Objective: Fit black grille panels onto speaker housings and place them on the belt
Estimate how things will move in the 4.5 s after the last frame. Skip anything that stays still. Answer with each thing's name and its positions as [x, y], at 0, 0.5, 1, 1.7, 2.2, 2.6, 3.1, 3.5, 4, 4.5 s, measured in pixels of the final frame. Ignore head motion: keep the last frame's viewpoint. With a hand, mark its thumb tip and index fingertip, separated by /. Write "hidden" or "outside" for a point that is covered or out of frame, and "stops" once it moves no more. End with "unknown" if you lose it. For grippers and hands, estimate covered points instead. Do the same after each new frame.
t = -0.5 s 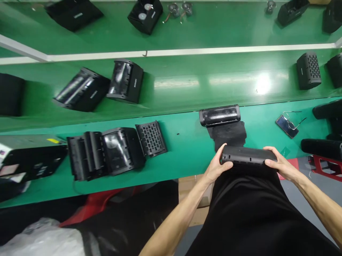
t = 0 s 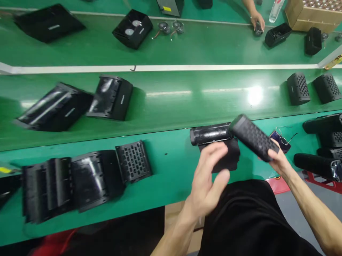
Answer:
black speaker housing with grille: [254, 138] [248, 97] [238, 123] [238, 115] [258, 91] [262, 88] stops
black perforated grille panel: [134, 161] [134, 161] [134, 161] [134, 161] [134, 161] [128, 172] [189, 174] [235, 169] [233, 170] [237, 169]
black mesh fabric sheet: hidden hidden hidden hidden hidden [226, 157] [237, 162] [243, 159] [243, 179] [235, 171]
left hand: [227, 174]/[227, 151] [200, 177]/[202, 157] [222, 122]/[216, 114] [216, 120]/[210, 117] [133, 178]/[132, 182] [111, 188]/[111, 190] [169, 180]/[172, 179] [223, 163]/[225, 162] [224, 163]/[225, 162] [220, 165]/[225, 161]
right hand: [268, 150]/[268, 139] [254, 114]/[270, 99] [260, 123]/[256, 120] [261, 117]/[259, 110] [266, 96]/[268, 92] [240, 155]/[246, 157] [247, 160]/[250, 159] [249, 154]/[251, 156] [246, 176]/[249, 174] [248, 162]/[252, 166]

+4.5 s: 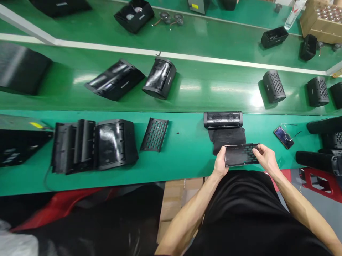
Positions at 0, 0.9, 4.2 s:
black perforated grille panel: [242, 154] [243, 153] [230, 144]
black mesh fabric sheet: [240, 155] [243, 154] [228, 146]
left hand: [228, 147]/[231, 147] [229, 150]/[231, 144] [213, 137]/[236, 136]

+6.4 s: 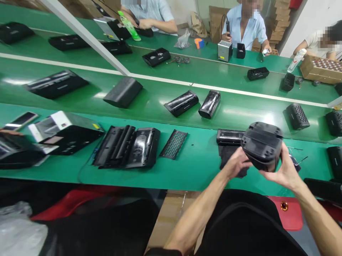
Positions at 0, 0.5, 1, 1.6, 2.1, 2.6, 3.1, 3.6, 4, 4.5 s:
black speaker housing: [262, 146] [257, 166] [264, 172] [265, 158] [275, 113] [278, 115] stops
black perforated grille panel: [174, 144] [174, 144] [174, 144] [174, 144] [174, 144] [176, 146] [189, 157] [208, 174] [213, 173] [231, 170]
black mesh fabric sheet: hidden hidden hidden hidden hidden [238, 163] [238, 163] [238, 163] [241, 167] [252, 171]
right hand: [258, 171]/[267, 140] [266, 183]/[271, 155] [269, 192]/[270, 174] [268, 182]/[270, 172] [287, 120]/[280, 121] [252, 161]/[256, 167] [247, 172]/[249, 174] [251, 171]/[254, 174] [247, 174]/[249, 177] [255, 171]/[257, 170]

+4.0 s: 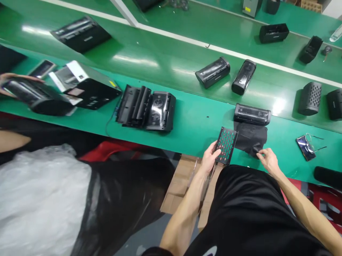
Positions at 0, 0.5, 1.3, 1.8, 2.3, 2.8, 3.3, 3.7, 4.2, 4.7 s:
black perforated grille panel: [226, 145] [243, 145] [246, 142] [249, 140] [252, 143] [256, 151] [253, 148] stops
black mesh fabric sheet: [253, 144] [268, 150] [278, 148] [273, 147] [262, 156] [256, 152] [253, 149] stops
left hand: [221, 149]/[220, 140] [238, 147]/[238, 139] [240, 143]/[241, 137] [243, 139]/[244, 134] [242, 132]/[255, 139] [247, 151]/[257, 141] [243, 141]/[243, 137] [243, 139]/[242, 137] [243, 139]/[242, 136] [239, 143]/[239, 138]
right hand: [257, 152]/[259, 155] [271, 151]/[272, 150] [283, 143]/[278, 141] [282, 145]/[280, 146] [266, 136]/[265, 137] [267, 142]/[270, 138] [269, 144]/[272, 151] [270, 145]/[269, 149] [269, 143]/[270, 150] [267, 145]/[265, 146]

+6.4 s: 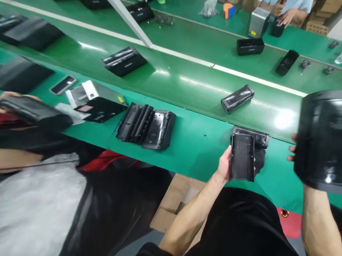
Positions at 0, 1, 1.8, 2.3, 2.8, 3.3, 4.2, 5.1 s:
black speaker housing: [320, 141] [265, 167] [268, 158] [279, 155] [270, 183] [263, 194] [260, 194] [271, 184]
left hand: [231, 144]/[251, 152] [249, 164]/[262, 150] [252, 162]/[249, 126] [256, 166]/[264, 155] [250, 188]/[251, 158] [247, 191]/[247, 167] [248, 196]/[246, 171] [244, 167]/[242, 151]
right hand: [331, 151]/[299, 132] [263, 183]/[279, 152] [278, 188]/[295, 166] unknown

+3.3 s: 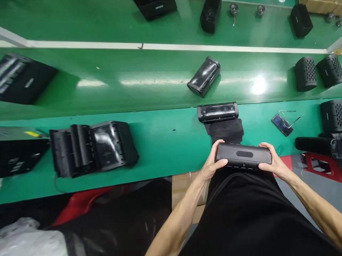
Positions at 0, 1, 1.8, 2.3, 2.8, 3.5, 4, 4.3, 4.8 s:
black speaker housing: [243, 156] [241, 158] [252, 145] [266, 108] [278, 75] stops
black perforated grille panel: hidden hidden [21, 156] [34, 150] [137, 135] [194, 155] [197, 164] [209, 157] [214, 155]
black mesh fabric sheet: hidden hidden hidden hidden [228, 138] [229, 151] [207, 159] [219, 153] [222, 152]
left hand: [227, 161]/[223, 142] [227, 164]/[222, 145] [215, 142]/[211, 130] [55, 155]/[57, 162] [147, 158]/[148, 158] [188, 157]/[186, 157] unknown

